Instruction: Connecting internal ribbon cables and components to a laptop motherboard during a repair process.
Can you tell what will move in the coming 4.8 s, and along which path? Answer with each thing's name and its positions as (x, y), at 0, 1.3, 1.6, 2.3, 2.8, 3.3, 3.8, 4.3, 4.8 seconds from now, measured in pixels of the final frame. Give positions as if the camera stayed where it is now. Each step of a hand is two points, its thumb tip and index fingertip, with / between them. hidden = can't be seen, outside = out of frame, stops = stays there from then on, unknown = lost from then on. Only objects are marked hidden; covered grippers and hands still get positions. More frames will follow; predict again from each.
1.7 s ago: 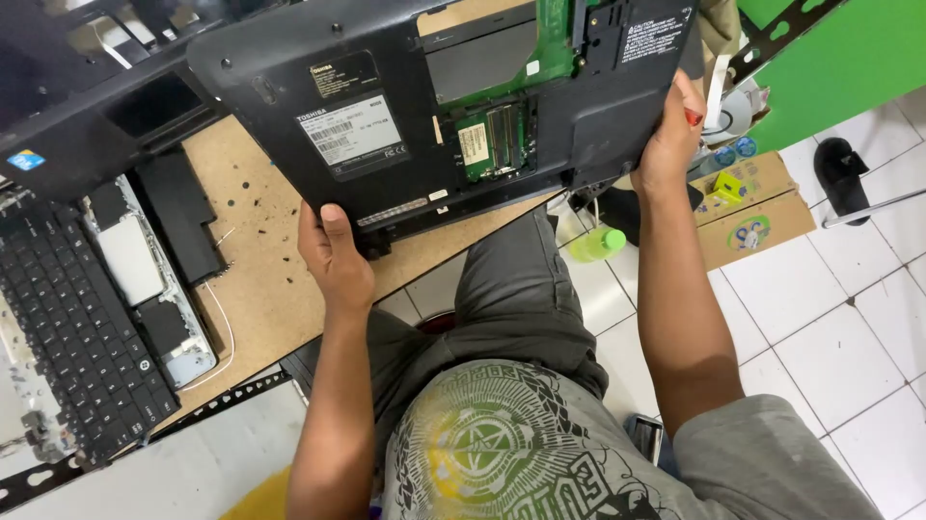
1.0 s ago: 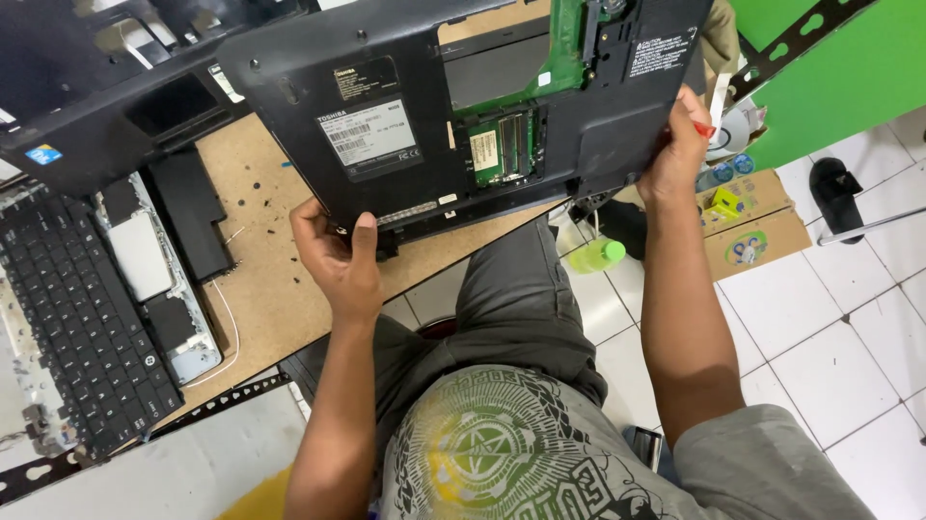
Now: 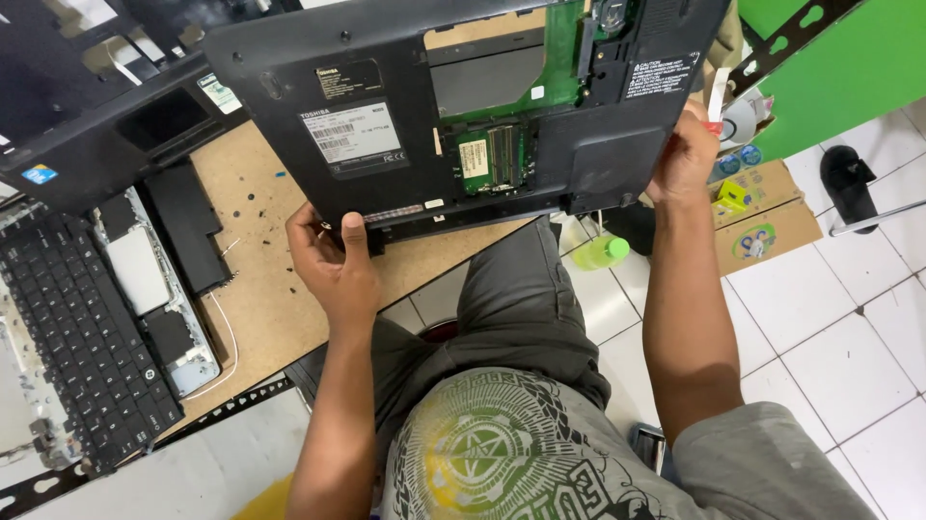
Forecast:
black Toshiba laptop: (470, 116) (450, 121) (447, 124) (482, 135) (488, 127) (489, 124) (486, 109) (486, 105) (483, 115)
red-handled screwdriver: (713, 127) (702, 132) (701, 132) (707, 124) (707, 126) (708, 127) (709, 126) (704, 125) (688, 96)
left hand: (350, 213)/(328, 201) (352, 218)/(339, 235) (350, 217)/(343, 226) (275, 288)/(273, 270) (276, 278)/(276, 260) (229, 260)/(256, 236) (238, 249)/(246, 231) (251, 258)/(260, 239) (217, 222)/(239, 200)
right hand: (657, 112)/(668, 122) (664, 98)/(638, 119) (668, 103)/(651, 112) (671, 91)/(672, 93) (669, 94)/(660, 98) (672, 94)/(665, 90) (665, 97)/(665, 98) (664, 89)/(664, 101) (716, 78)/(684, 80)

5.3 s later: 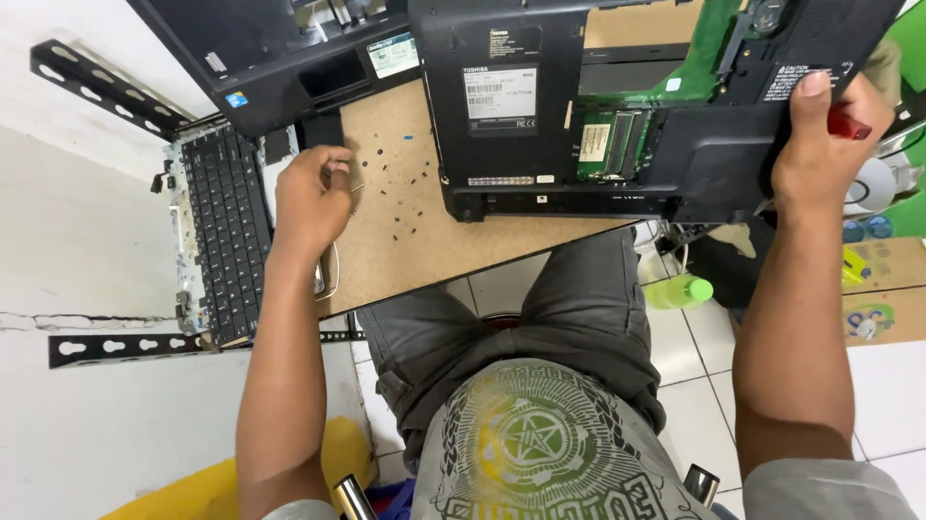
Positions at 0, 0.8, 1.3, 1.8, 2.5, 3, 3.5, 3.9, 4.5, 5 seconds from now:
red-handled screwdriver: (845, 126) (835, 118) (859, 176) (904, 200) (756, 206) (669, 248) (580, 296) (577, 294) (584, 300) (591, 300)
tiny screw: hidden hidden hidden hidden hidden hidden hidden (512, 216) (517, 220) (518, 240)
left hand: (335, 174)/(354, 160) (374, 194)/(383, 184) (365, 197)/(380, 188) (362, 199)/(373, 202) (357, 206)/(373, 215) (413, 196)/(414, 196) (502, 208)/(508, 206) (505, 214)/(512, 213) (512, 220)/(518, 215) (512, 234)/(517, 233)
right hand: (815, 76)/(813, 117) (809, 64)/(812, 122) (877, 121)/(865, 124) (923, 200)/(887, 191) (842, 207)/(794, 189) (728, 248)/(672, 242) (544, 289)/(547, 281) (543, 282)/(552, 280) (546, 286)/(556, 290) (550, 288)/(560, 292)

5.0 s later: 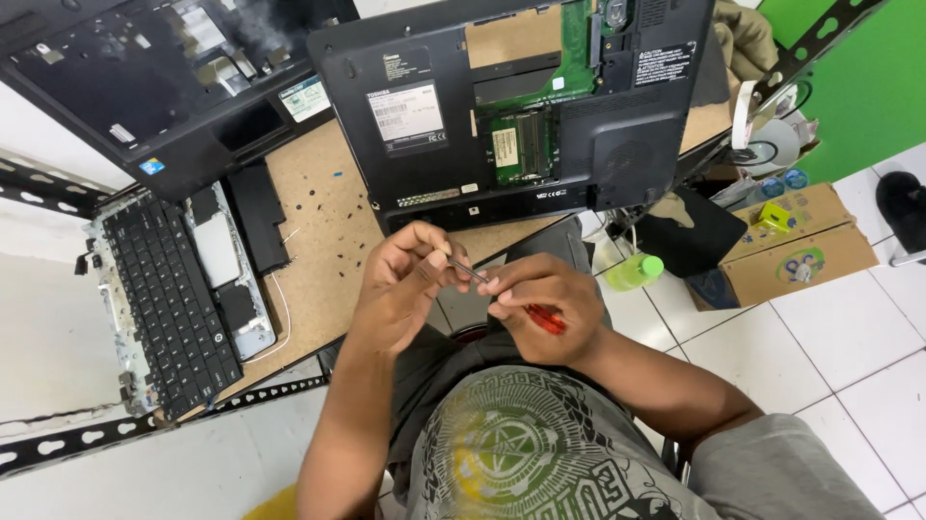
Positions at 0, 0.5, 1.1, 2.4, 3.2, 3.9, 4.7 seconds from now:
red-handled screwdriver: (521, 302) (522, 302) (523, 301) (648, 192) (655, 134) (663, 114) (664, 99)
tiny screw: (449, 257) (454, 251) (455, 252) (615, 105) (625, 81) (621, 76) hidden
left hand: (441, 252)/(446, 250) (447, 247)/(458, 251) (447, 249)/(457, 250) (598, 12)/outside (634, 42)/(616, 16) stops
right hand: (481, 298)/(491, 300) (487, 293)/(503, 301) (485, 291)/(504, 301) (629, 173)/(651, 183) (628, 105)/(635, 112) (629, 89)/(639, 96) (628, 70)/(641, 80)

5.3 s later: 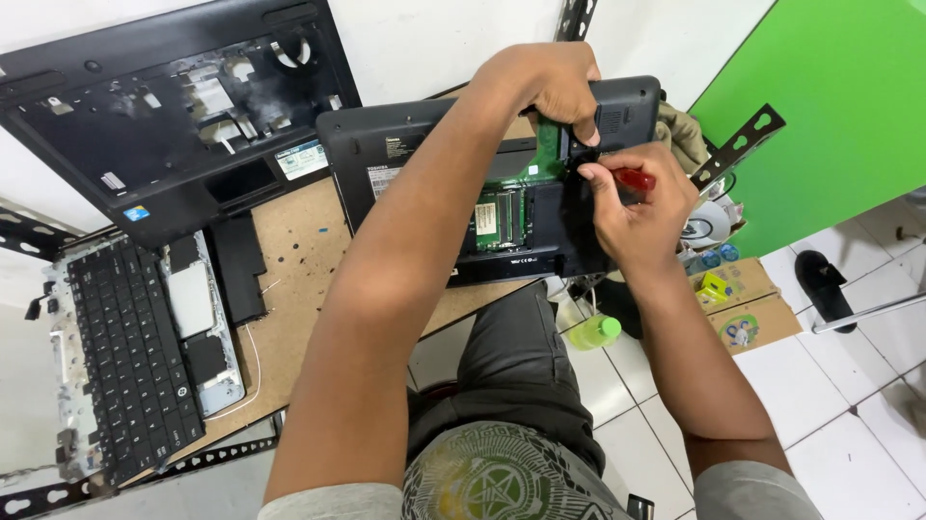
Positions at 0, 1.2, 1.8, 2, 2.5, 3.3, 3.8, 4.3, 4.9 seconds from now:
red-handled screwdriver: (624, 178) (610, 180) (619, 185) (621, 189) (623, 193) (621, 206) (541, 239) (529, 248) (594, 248)
tiny screw: hidden hidden hidden hidden hidden (553, 179) (474, 222) hidden hidden
left hand: (592, 144)/(576, 113) (592, 143)/(581, 123) (595, 142)/(583, 123) (595, 143)/(585, 124) (594, 142)/(583, 123) (526, 194)/(542, 160) (482, 229)/(476, 235) (294, 285)/(299, 285) (294, 291)/(303, 297)
right hand: (586, 156)/(601, 167) (573, 163)/(614, 184) (600, 168)/(601, 170) (601, 170)/(606, 172) (599, 175)/(609, 177) (586, 195)/(608, 195) (506, 234)/(530, 234) (502, 246)/(523, 242) (567, 243)/(588, 240)

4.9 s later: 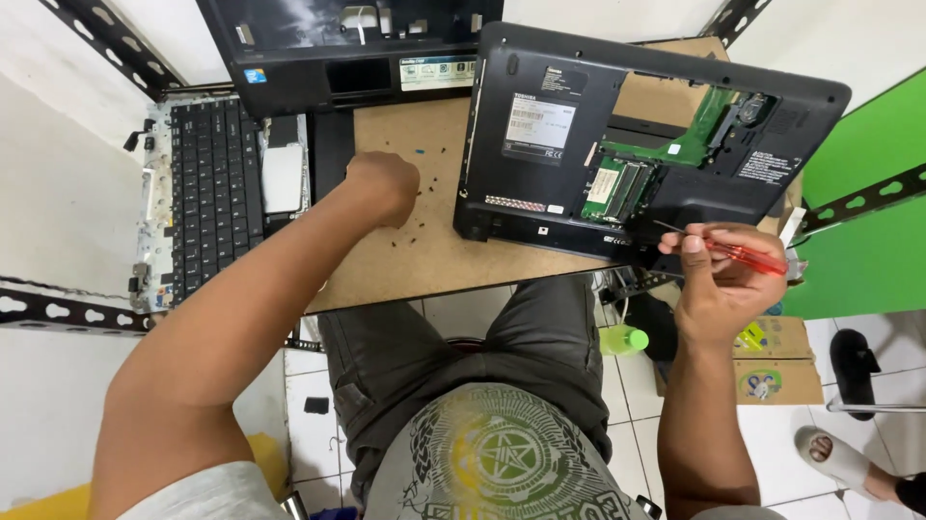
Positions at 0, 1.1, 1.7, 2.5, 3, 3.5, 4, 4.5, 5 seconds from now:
black Toshiba laptop: (629, 152) (622, 154) (617, 153) (652, 131) (644, 112) (652, 107) (651, 109) stops
red-handled screwdriver: (723, 248) (809, 245) (783, 224) (803, 201) (799, 178) (837, 158) (719, 34) (724, 28) (734, 40)
left hand: (379, 204)/(386, 212) (493, 215)/(477, 161) (498, 232)/(480, 147) (526, 201)/(506, 105) (524, 176)/(506, 85) (529, 172)/(513, 113) (530, 175)/(517, 121) (495, 80)/(525, 104) (499, 111)/(517, 115)
right hand: (695, 235)/(718, 239) (831, 208)/(815, 192) (800, 179)/(764, 193) (821, 161)/(786, 172) (814, 136)/(786, 142) (874, 118)/(883, 84) outside/(706, 6) outside/(692, 10) (705, 3)/(698, 19)

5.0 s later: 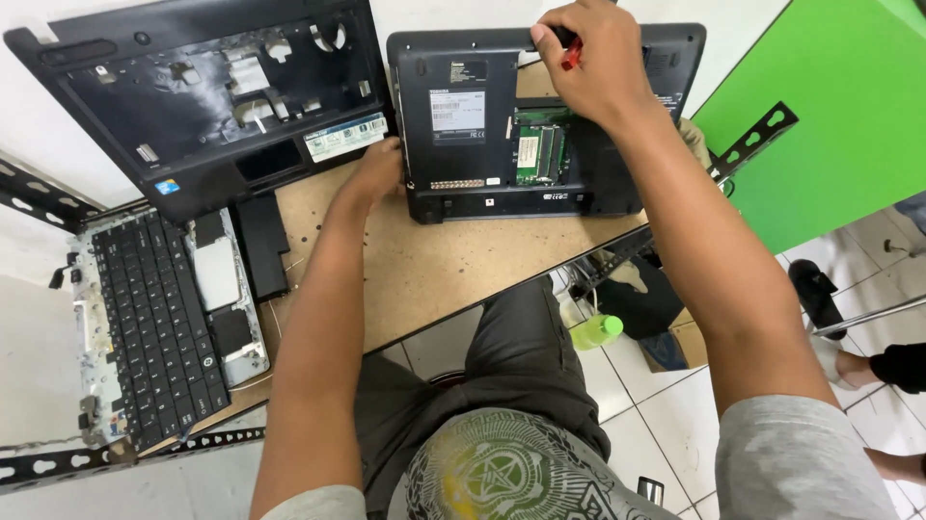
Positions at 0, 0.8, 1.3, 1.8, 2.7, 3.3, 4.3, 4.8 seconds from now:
black Toshiba laptop: (538, 124) (546, 163) (543, 202) (543, 223) (525, 219) (519, 218) (493, 203) (491, 200)
red-handled screwdriver: (574, 51) (614, 179) (621, 251) (615, 294) (571, 328) (544, 341) (536, 323) (529, 317)
left hand: (407, 155)/(424, 154) (419, 150)/(423, 147) (421, 154)/(428, 147) (414, 154)/(405, 145) (398, 140)/(405, 138) (398, 130)/(406, 132) (354, 143)/(361, 142) (368, 137)/(363, 132)
right hand: (539, 28)/(541, 40) (552, 166)/(572, 130) (561, 238)/(574, 214) (568, 283)/(567, 269) (541, 337)/(552, 335) (537, 343)/(533, 342) (535, 322)/(532, 320) (501, 323)/(515, 311)

